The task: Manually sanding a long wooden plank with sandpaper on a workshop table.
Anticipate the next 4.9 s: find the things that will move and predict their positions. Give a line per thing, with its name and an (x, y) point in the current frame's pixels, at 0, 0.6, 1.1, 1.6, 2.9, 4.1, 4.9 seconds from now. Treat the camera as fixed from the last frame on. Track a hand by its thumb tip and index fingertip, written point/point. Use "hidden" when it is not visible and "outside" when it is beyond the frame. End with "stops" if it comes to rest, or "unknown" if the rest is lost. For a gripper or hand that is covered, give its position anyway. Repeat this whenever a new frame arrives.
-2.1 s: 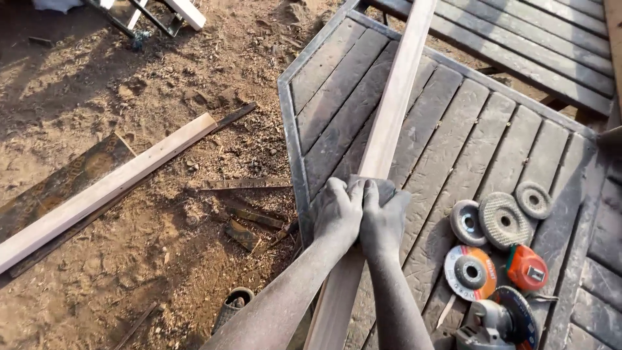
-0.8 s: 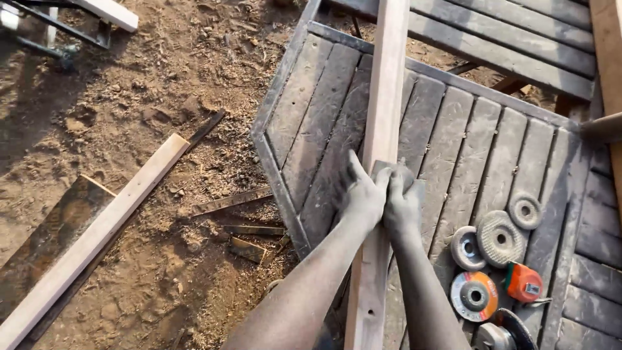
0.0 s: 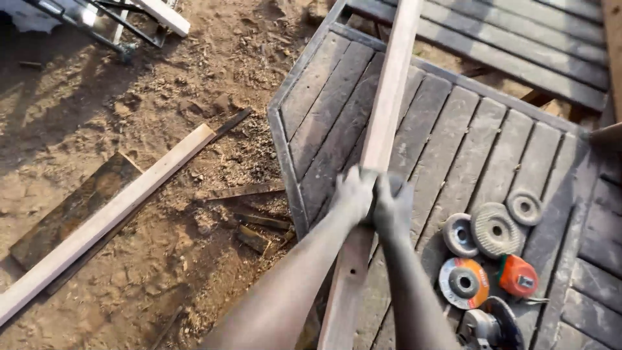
dark sandpaper piece: (376, 189) (379, 152) (396, 82) (383, 148) (373, 182) (412, 36) (393, 94)
left hand: (360, 184)/(345, 180) (369, 140)/(357, 152) (386, 64)/(378, 82) (375, 136)/(364, 149) (373, 163)/(357, 157) (412, 14)/(389, 22) (388, 82)/(377, 97)
right hand: (370, 191)/(375, 197) (379, 141)/(393, 150) (398, 71)/(412, 84) (389, 129)/(404, 138) (381, 167)/(391, 177) (418, 26)/(429, 37) (397, 81)/(404, 91)

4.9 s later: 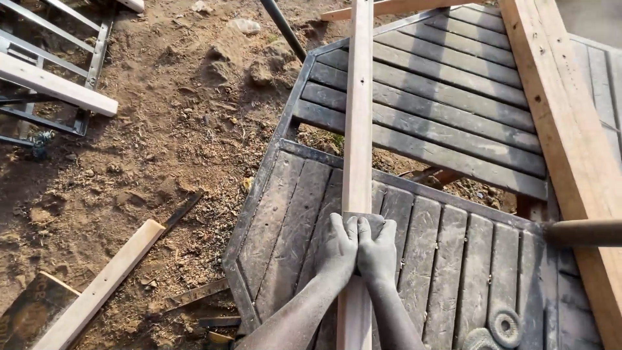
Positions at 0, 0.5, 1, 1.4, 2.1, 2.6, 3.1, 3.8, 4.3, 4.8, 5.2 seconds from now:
dark sandpaper piece: (362, 228) (365, 108) (363, 130) (361, 240) (361, 126) (366, 64) (364, 128) (364, 211) (364, 86) (367, 54) (368, 93)
left hand: (354, 218)/(344, 226) (357, 90)/(353, 108) (354, 115)/(352, 135) (351, 232)/(346, 239) (355, 101)/(350, 125) (362, 37)/(355, 58) (364, 110)/(342, 110) (366, 191)/(340, 190) (365, 64)/(345, 75) (364, 29)/(345, 40) (367, 72)/(347, 78)
right hand: (364, 220)/(372, 222) (366, 100)/(378, 108) (364, 122)/(380, 133) (367, 236)/(375, 237) (371, 109)/(378, 118) (373, 43)/(374, 63) (377, 111)/(378, 131) (378, 191)/(380, 205) (374, 64)/(378, 80) (376, 33)/(373, 51) (377, 94)/(378, 84)

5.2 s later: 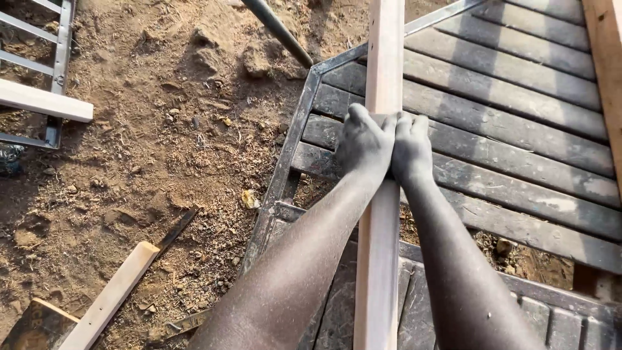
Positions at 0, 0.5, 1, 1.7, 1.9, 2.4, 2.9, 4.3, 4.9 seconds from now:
long pale wooden plank: (377, 282) (377, 282) (377, 282) (377, 282) (377, 282) (377, 282) (377, 282) (371, 278) (381, 307)
dark sandpaper piece: (392, 133) (381, 283) (385, 305) (392, 112) (393, 152) outside (380, 301) (367, 265) (363, 309)
left hand: (393, 113)/(365, 116) (385, 276)/(360, 276) (389, 291)/(360, 284) (395, 92)/(364, 95) (397, 138)/(368, 139) outside (385, 290)/(358, 284) (359, 248)/(345, 254) (364, 286)/(337, 286)
right hand: (403, 128)/(406, 115) (391, 257)/(391, 271) (398, 286)/(385, 293) (401, 89)/(396, 114) (402, 130)/(396, 150) (396, 344)/(388, 346) (392, 280)/(391, 293) (371, 242)/(371, 252) (366, 293)/(378, 299)

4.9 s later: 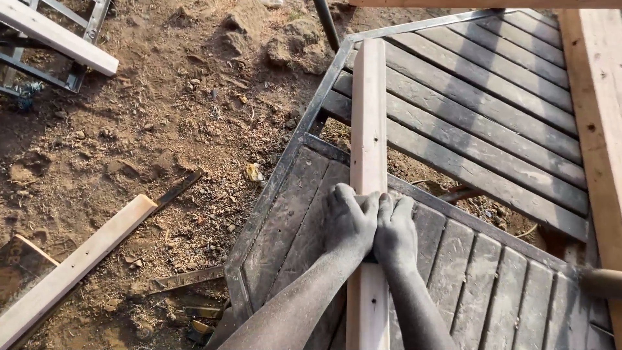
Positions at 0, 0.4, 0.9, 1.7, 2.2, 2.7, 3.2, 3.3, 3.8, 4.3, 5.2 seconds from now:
long pale wooden plank: (367, 282) (363, 270) stops
dark sandpaper piece: (376, 214) (377, 93) (377, 91) (373, 261) (373, 120) (380, 77) (372, 237) (369, 276) (374, 225) (385, 63) (377, 57)
left hand: (379, 194)/(353, 198) (375, 64)/(354, 78) (378, 66)/(356, 80) (374, 241)/(351, 252) (373, 96)/(354, 110) (378, 54)/(359, 68) (378, 222)/(358, 228) (368, 259)/(349, 263) (374, 206)/(360, 214) (376, 34)/(367, 47) (368, 21)/(361, 38)
right hand: (384, 191)/(389, 209) (384, 68)/(391, 89) (379, 79)/(387, 99) (384, 257)/(378, 239) (379, 108)/(384, 126) (382, 65)/(386, 85) (374, 226)/(380, 239) (374, 266)/(379, 278) (379, 214)/(389, 226) (385, 50)/(401, 60) (379, 44)/(395, 53)

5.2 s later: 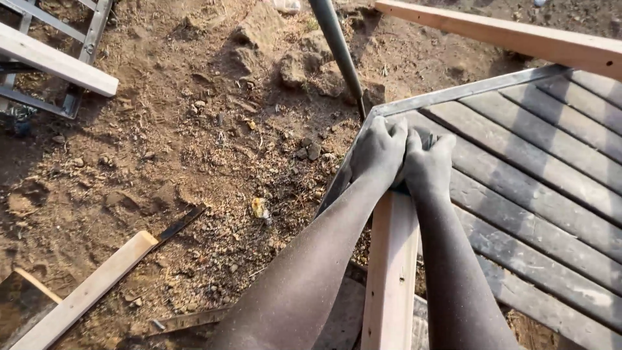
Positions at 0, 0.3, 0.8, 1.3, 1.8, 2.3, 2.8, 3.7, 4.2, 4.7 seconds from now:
long pale wooden plank: (388, 316) (388, 316) (388, 316) (388, 316) (388, 316) (388, 316) (379, 338) outside outside outside
dark sandpaper piece: (408, 153) (405, 160) (406, 160) (393, 311) outside (401, 334) (416, 170) outside outside (394, 327)
left hand: (401, 121)/(390, 129) (397, 132)/(393, 139) (401, 131)/(390, 135) (389, 309)/(376, 306) outside (399, 320)/(371, 318) (417, 149)/(384, 145) outside outside (405, 307)/(370, 266)
right hand: (411, 131)/(431, 142) (405, 140)/(422, 151) (409, 139)/(427, 152) (391, 293)/(402, 304) outside (406, 326)/(415, 337) (418, 152)/(424, 171) outside outside (410, 318)/(415, 319)

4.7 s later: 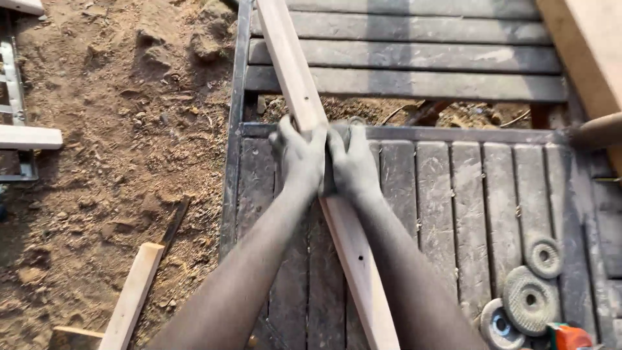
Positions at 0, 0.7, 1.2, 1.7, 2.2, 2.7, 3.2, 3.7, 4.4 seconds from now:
long pale wooden plank: (356, 253) (359, 216) (358, 232) (333, 182) (341, 182) (349, 187) (352, 198) (361, 211) (341, 178)
dark sandpaper piece: (328, 151) (339, 239) (351, 220) (379, 292) (372, 296) (358, 252) (332, 216) (357, 285) (387, 291)
left hand: (323, 125)/(289, 117) (331, 222)/(308, 217) (345, 203)/(307, 195) (378, 288)/(330, 269) (370, 283)/(338, 279) (347, 244)/(332, 247) (321, 197)/(318, 209) (346, 269)/(339, 272) (384, 300)/(351, 297)
right hand: (331, 131)/(343, 136) (341, 230)/(362, 228) (355, 205)/(372, 204) (383, 274)/(396, 271) (376, 287)/(395, 279) (356, 242)/(378, 236) (336, 205)/(355, 196) (364, 269)/(376, 263) (384, 280)/(394, 282)

